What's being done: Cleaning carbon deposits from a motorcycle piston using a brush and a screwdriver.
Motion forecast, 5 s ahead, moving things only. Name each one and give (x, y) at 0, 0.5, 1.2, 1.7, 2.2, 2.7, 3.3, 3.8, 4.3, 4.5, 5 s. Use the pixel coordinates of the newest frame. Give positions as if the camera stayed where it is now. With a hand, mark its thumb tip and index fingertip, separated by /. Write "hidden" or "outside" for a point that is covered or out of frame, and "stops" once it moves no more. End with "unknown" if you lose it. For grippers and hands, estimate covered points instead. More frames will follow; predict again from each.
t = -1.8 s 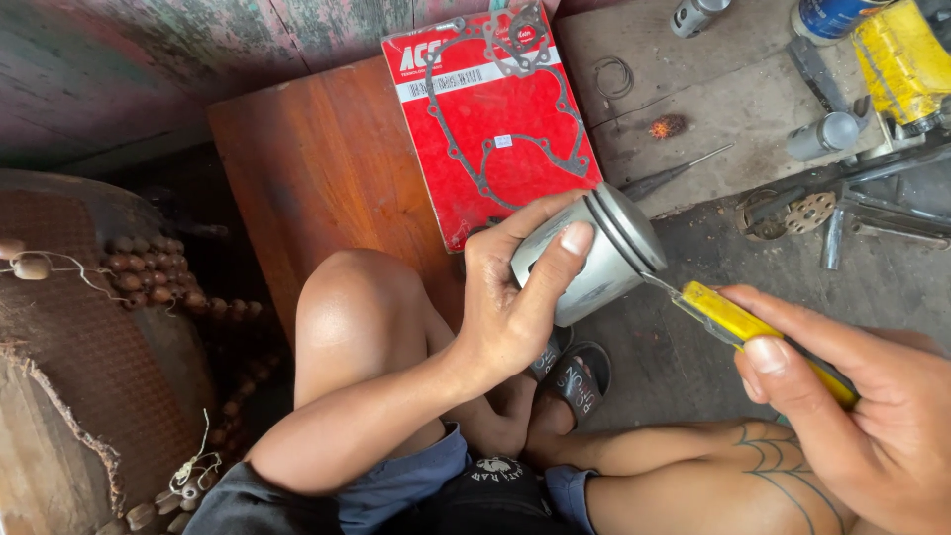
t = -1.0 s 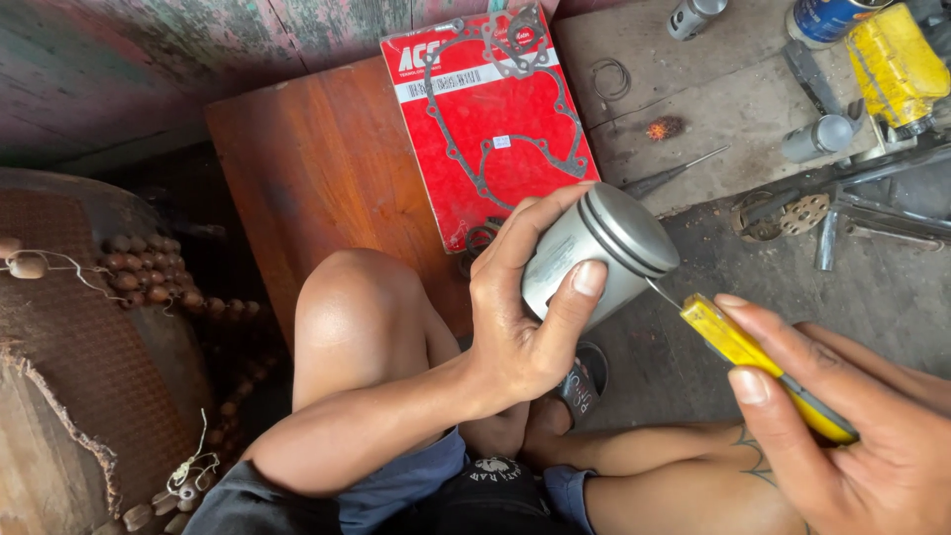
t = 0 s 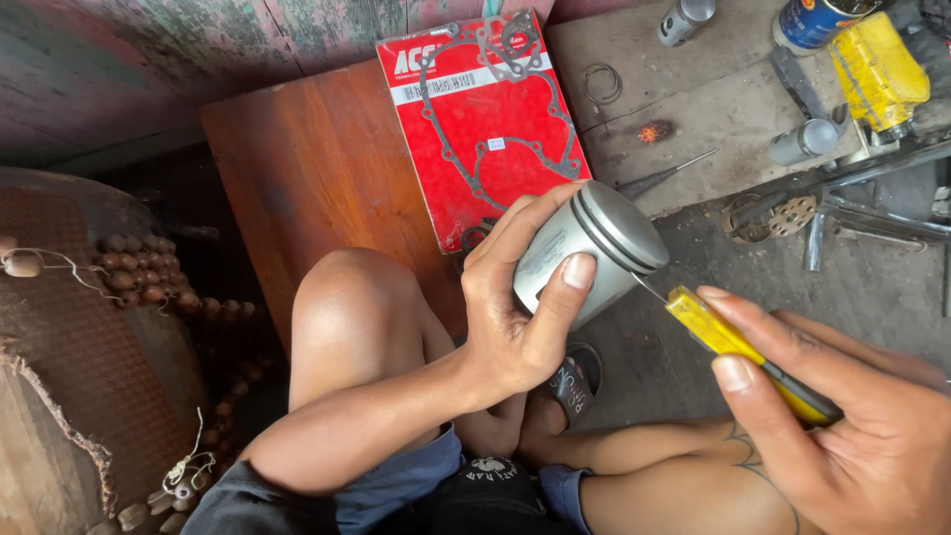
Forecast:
silver piston: (590, 256) (592, 259) (601, 265) (599, 251) (610, 263) (604, 255) (619, 263) (611, 260) (618, 251) (624, 260) (627, 262)
yellow utility knife: (740, 349) (708, 357) (756, 365) (694, 341) (761, 355) (696, 343) (768, 360) (709, 351) (727, 340) (761, 355) (717, 356)
left hand: (585, 259)/(579, 190) (582, 269)/(573, 194) (603, 280)/(592, 194) (596, 262)/(576, 190) (613, 281)/(594, 194) (605, 272)/(580, 192) (623, 292)/(602, 191) (611, 288)/(582, 194) (625, 276)/(589, 187) (635, 294)/(602, 193) (631, 295)/(589, 200)
right hand: (733, 352)/(718, 297) (707, 353)/(712, 306) (743, 376)/(722, 315) (693, 345)/(706, 295) (750, 369)/(728, 306) (694, 345)/(712, 300) (752, 368)/(739, 311) (706, 351)/(715, 304) (723, 342)/(729, 289) (746, 360)/(739, 307) (714, 355)/(723, 310)

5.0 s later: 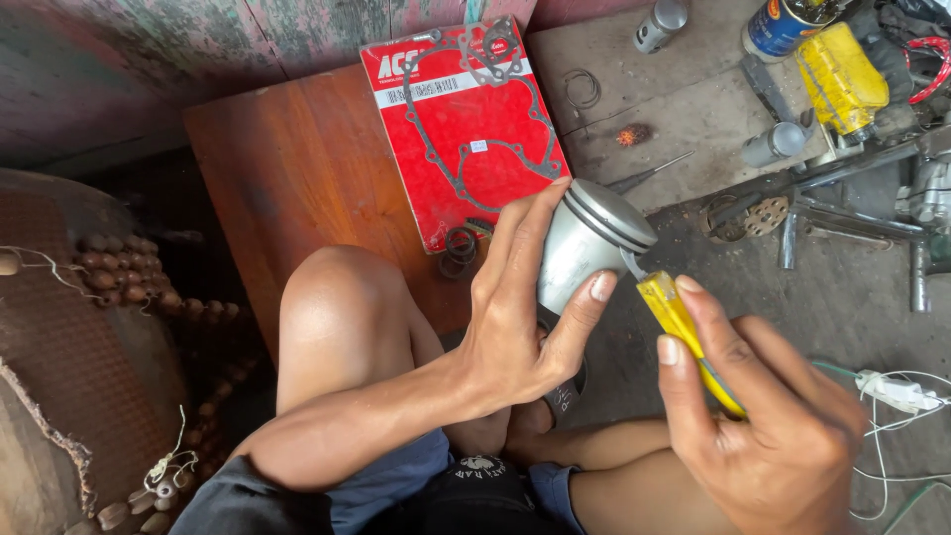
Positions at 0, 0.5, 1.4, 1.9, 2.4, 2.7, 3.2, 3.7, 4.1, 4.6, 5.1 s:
silver piston: (596, 245) (602, 243) (593, 242) (616, 256) (616, 254) (614, 255) (597, 245) (598, 244) (593, 242) (582, 237) (571, 247)
yellow utility knife: (684, 334) (710, 325) (684, 333) (741, 343) (742, 362) (733, 367) (680, 337) (707, 323) (692, 322) (672, 334) (675, 339)
left hand: (600, 276)/(560, 188) (612, 276)/(574, 191) (605, 287)/(557, 195) (626, 306)/(586, 204) (626, 308)/(583, 214) (626, 306)/(574, 211) (614, 290)/(558, 200) (622, 286)/(563, 197) (618, 285)/(561, 202) (619, 276)/(547, 176) (609, 292)/(560, 186)
right hand: (681, 334)/(688, 291) (700, 324)/(700, 274) (684, 330)/(691, 288) (727, 350)/(717, 298) (726, 359)/(721, 308) (721, 359)/(727, 311) (676, 337)/(688, 290) (691, 327)/(693, 276) (681, 323)/(685, 276) (658, 325)/(672, 274) (667, 334)/(678, 289)

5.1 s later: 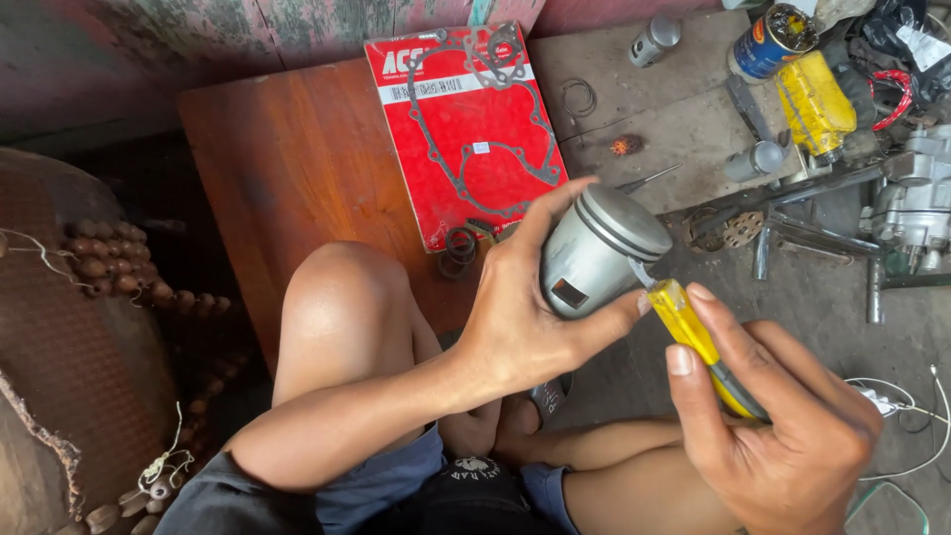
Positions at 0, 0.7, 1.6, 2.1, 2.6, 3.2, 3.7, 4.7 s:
silver piston: (603, 250) (591, 250) (610, 288) (553, 242) (539, 245) (543, 254) (541, 250) (583, 264)
yellow utility knife: (700, 342) (695, 338) (733, 370) (664, 330) (649, 317) (688, 335) (643, 333) (714, 360)
left hand: (641, 294)/(594, 190) (616, 293)/(581, 194) (647, 333)/(589, 247) (591, 279)/(523, 206) (592, 289)/(515, 204) (588, 297)/(524, 200) (587, 288)/(510, 213) (624, 323)/(561, 216)
right hand: (692, 337)/(704, 294) (691, 327)/(692, 289) (718, 368)/(712, 312) (655, 325)/(648, 270) (649, 322)/(645, 270) (666, 342)/(654, 274) (644, 331)/(644, 278) (692, 351)/(686, 275)

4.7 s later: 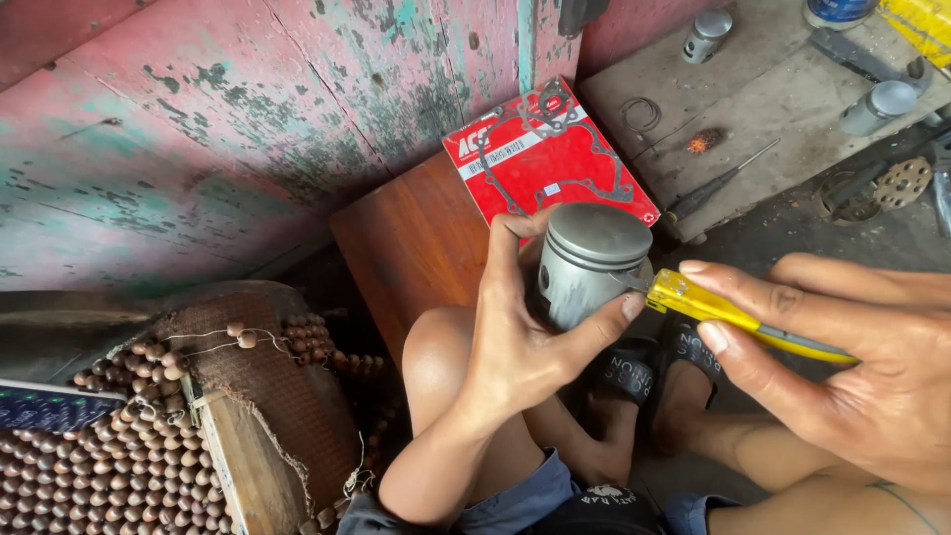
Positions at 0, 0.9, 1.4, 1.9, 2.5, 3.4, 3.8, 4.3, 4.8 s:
silver piston: (591, 265) (569, 264) (587, 274) (582, 271) (590, 271) (580, 259) (591, 262) stops
yellow utility knife: (737, 320) (671, 305) (729, 320) (665, 308) (736, 320) (708, 302) (732, 313) (683, 301) (728, 310)
left hand: (636, 302)/(567, 234) (616, 287)/(534, 241) (626, 303)/(551, 234) (626, 286)/(548, 243) (637, 303)/(605, 229) (635, 279)/(584, 214) (632, 288)/(579, 204) (632, 284)/(576, 215) (625, 285)/(557, 203)
right hand: (718, 316)/(689, 253) (679, 311)/(663, 264) (707, 326)/(674, 271) (672, 310)/(653, 263) (712, 313)/(690, 258) (688, 309)/(671, 254) (712, 317)/(681, 263) (686, 305)/(673, 259) (705, 310)/(678, 261)

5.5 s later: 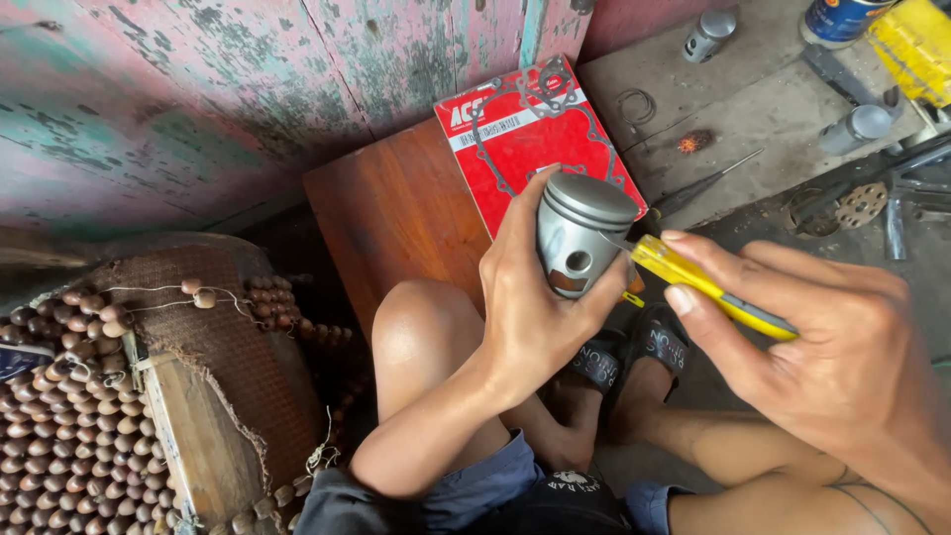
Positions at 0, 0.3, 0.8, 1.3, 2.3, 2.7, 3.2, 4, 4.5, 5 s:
silver piston: (584, 235) (589, 239) (587, 241) (590, 247) (597, 254) (599, 256) (592, 254) (608, 259) (603, 258) (602, 253)
yellow utility knife: (707, 288) (713, 300) (699, 319) (730, 322) (695, 306) (760, 316) (702, 307) (776, 319) (729, 317) (752, 320)
left hand: (622, 258)/(556, 172) (621, 263)/(553, 178) (629, 275)/(576, 179) (634, 284)/(594, 184) (650, 288)/(597, 192) (642, 292)/(608, 194) (637, 273)/(572, 188) (641, 295)/(597, 193) (645, 280)/(587, 194) (639, 276)/(582, 183)
right hand: (685, 289)/(675, 238) (685, 298)/(679, 246) (686, 311)/(680, 264) (714, 316)/(708, 265) (703, 315)/(705, 268) (731, 317)/(708, 257) (701, 311)/(699, 263) (740, 323)/(713, 269) (719, 308)/(714, 262) (725, 310)/(714, 259)

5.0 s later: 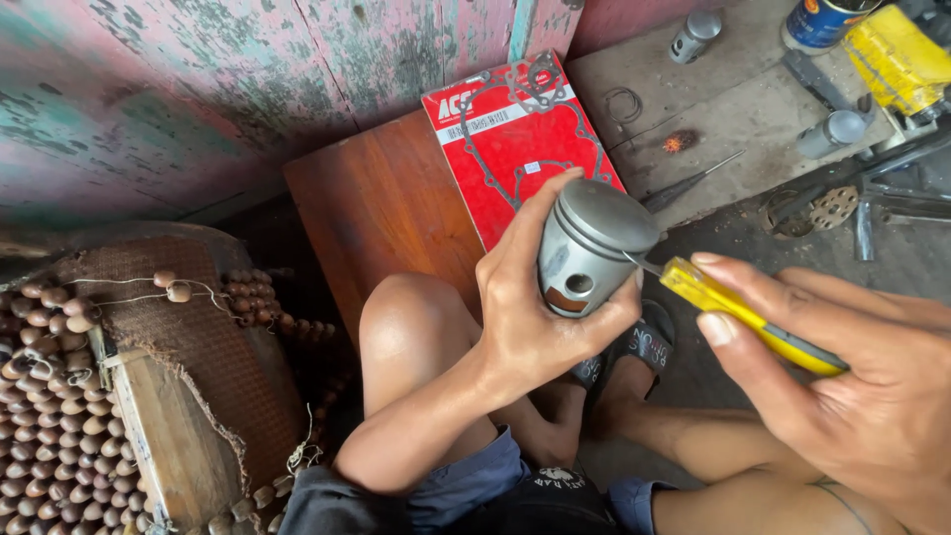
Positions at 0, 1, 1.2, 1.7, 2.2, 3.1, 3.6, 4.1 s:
silver piston: (594, 247) (597, 251) (593, 244) (605, 245) (594, 239) (584, 224) (554, 212) (548, 194)
yellow utility knife: (741, 315) (705, 312) (689, 298) (753, 310) (685, 290) (670, 263) (742, 142) (727, 167)
left hand: (631, 270)/(576, 176) (636, 270)/(567, 185) (631, 268)/(565, 178) (628, 268)/(580, 176) (629, 260)/(559, 174) (624, 250)/(560, 161) (572, 239)/(531, 170) (569, 214)/(523, 144)
right hand: (715, 305)/(706, 254) (703, 317)/(701, 269) (692, 309)/(697, 262) (726, 310)/(705, 257) (689, 296)/(687, 250) (666, 270)/(666, 218) (726, 159)/(744, 138) (710, 173)/(767, 163)

